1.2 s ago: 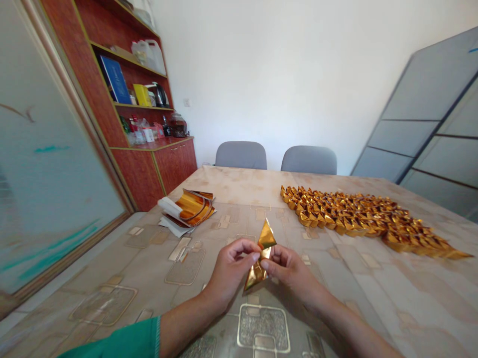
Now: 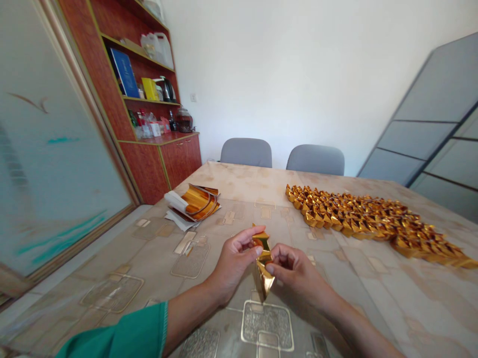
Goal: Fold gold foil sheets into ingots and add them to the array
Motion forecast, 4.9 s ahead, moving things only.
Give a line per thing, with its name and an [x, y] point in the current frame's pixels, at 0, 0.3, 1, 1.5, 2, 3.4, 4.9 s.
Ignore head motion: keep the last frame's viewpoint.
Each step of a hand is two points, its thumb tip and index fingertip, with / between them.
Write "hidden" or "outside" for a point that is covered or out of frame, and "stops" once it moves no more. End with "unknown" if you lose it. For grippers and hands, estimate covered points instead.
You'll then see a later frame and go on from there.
folded gold foil ingot: [264, 263] [265, 262] [257, 255] [260, 257] [259, 242] [264, 243] [259, 243]
left hand: [265, 248]/[264, 228] [269, 248]/[258, 220] [256, 242]/[252, 227] [261, 244]/[252, 227] [263, 245]/[253, 225] [269, 251]/[266, 240] [264, 249]/[262, 240]
right hand: [265, 263]/[273, 271] [266, 252]/[274, 268] [271, 268]/[256, 259] [270, 270]/[259, 271] [268, 259]/[272, 270] [270, 256]/[276, 267] [268, 255]/[273, 262]

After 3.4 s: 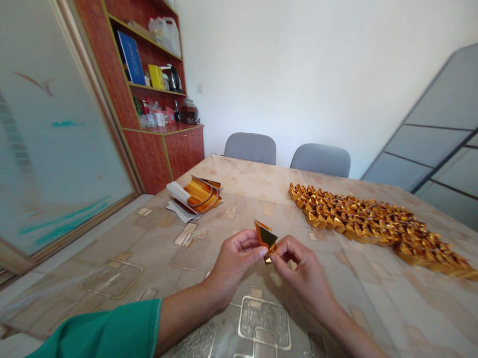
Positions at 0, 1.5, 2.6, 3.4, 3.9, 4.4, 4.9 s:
left hand: [271, 249]/[269, 238] [266, 246]/[265, 237] [269, 251]/[269, 241] [269, 251]/[267, 239] [272, 254]/[268, 240] [268, 249]/[263, 237] [273, 259]/[262, 243]
right hand: [272, 253]/[277, 265] [271, 253]/[275, 260] [266, 256]/[277, 262] [270, 253]/[276, 268] [264, 258]/[268, 266] [269, 250]/[268, 268] [270, 250]/[270, 261]

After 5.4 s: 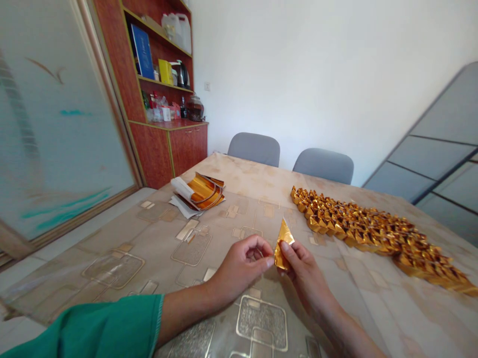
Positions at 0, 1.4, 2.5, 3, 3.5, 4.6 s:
folded gold foil ingot: [284, 246] [268, 240] [266, 244] [267, 240] [267, 240] [263, 244]
left hand: [276, 261]/[270, 259] [270, 245]/[268, 242] [269, 241]/[265, 241] [272, 246]/[267, 245] [273, 249]/[269, 246] [273, 250]/[268, 245]
right hand: [281, 242]/[281, 255] [282, 255]/[274, 252] [275, 263]/[267, 268] [278, 254]/[277, 262] [280, 247]/[278, 258] [277, 249]/[278, 246]

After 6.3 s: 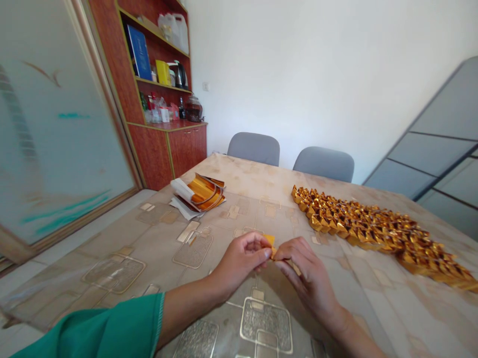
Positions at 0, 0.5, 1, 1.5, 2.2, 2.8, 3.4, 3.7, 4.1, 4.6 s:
folded gold foil ingot: [270, 246] [272, 266] [268, 258] [269, 265] [270, 249] [274, 254] [272, 251] [271, 251] [269, 246] [271, 251]
left hand: [274, 250]/[270, 250] [276, 263]/[276, 267] [270, 250]/[264, 249] [268, 257]/[263, 253] [274, 253]/[259, 251] [279, 254]/[271, 259] [276, 251]/[267, 254] [277, 251]/[266, 255] [272, 247]/[264, 248] [274, 250]/[264, 254]
right hand: [276, 261]/[275, 266] [281, 254]/[282, 257] [288, 248]/[282, 232] [276, 270]/[268, 273] [277, 262]/[279, 274] [277, 257]/[286, 269] [278, 254]/[279, 263] [275, 256]/[282, 265] [277, 254]/[280, 258] [280, 251]/[283, 267]

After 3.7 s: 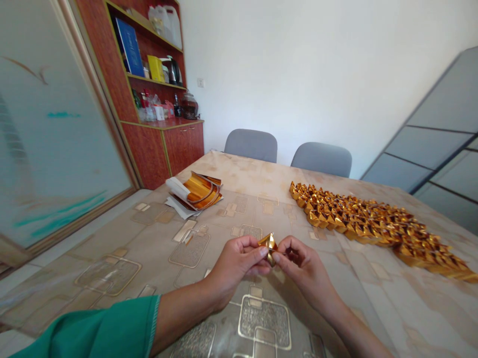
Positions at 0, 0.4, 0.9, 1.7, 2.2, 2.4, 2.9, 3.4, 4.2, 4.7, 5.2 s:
folded gold foil ingot: [269, 249] [266, 243] [268, 248] [268, 242] [268, 243] [269, 243] [268, 244] [270, 248] [276, 243] [273, 249] [276, 261]
left hand: [274, 248]/[264, 252] [269, 244]/[261, 245] [271, 248]/[262, 252] [269, 245]/[262, 247] [269, 243]/[264, 247] [270, 245]/[264, 247] [269, 245]/[263, 248] [272, 245]/[269, 251] [266, 240]/[260, 243] [272, 247]/[265, 248] [277, 256]/[280, 261]
right hand: [273, 253]/[280, 261] [275, 251]/[278, 255] [277, 248]/[281, 264] [277, 249]/[282, 257] [277, 252]/[279, 256] [278, 251]/[282, 255] [275, 253]/[278, 258] [274, 250]/[280, 261] [279, 246]/[283, 258] [275, 253]/[278, 263] [282, 255]/[276, 268]

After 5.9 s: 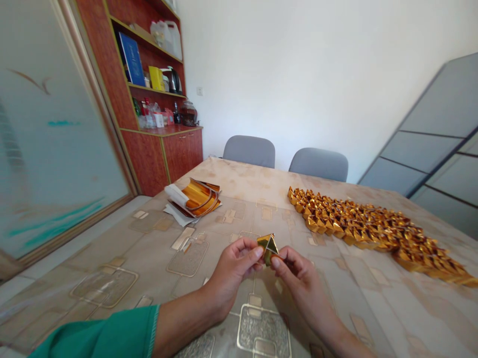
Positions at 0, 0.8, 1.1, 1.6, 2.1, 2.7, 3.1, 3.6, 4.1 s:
folded gold foil ingot: [268, 249] [271, 245] [269, 249] [276, 270] [278, 275] [272, 271] [268, 272] [267, 273] [269, 265]
left hand: [266, 249]/[258, 251] [269, 252]/[261, 252] [265, 247]/[259, 249] [275, 266]/[275, 267] [275, 269]/[275, 276] [268, 265]/[264, 255] [271, 266]/[261, 260] [271, 263]/[264, 263] [263, 250]/[266, 256]
right hand: [273, 257]/[276, 273] [275, 255]/[276, 270] [273, 260]/[276, 276] [283, 261]/[277, 273] [285, 264]/[278, 276] [280, 263]/[276, 270] [277, 264]/[271, 273] [276, 269]/[274, 277] [279, 262]/[277, 267]

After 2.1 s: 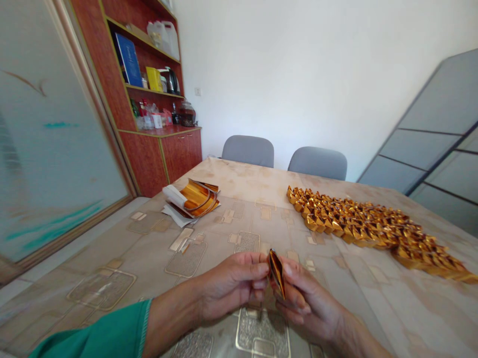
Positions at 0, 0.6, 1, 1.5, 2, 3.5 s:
folded gold foil ingot: [276, 274] [270, 270] [266, 271] [265, 273] [268, 265] [262, 275]
left hand: [273, 269]/[273, 276] [266, 264]/[262, 254] [269, 266]/[260, 260] [269, 263]/[262, 263] [261, 249]/[264, 256] [265, 264]/[264, 260]
right hand: [283, 263]/[276, 276] [278, 262]/[274, 269] [275, 264]/[270, 273] [274, 269]/[272, 277] [278, 261]/[275, 267] [270, 272]/[267, 279]

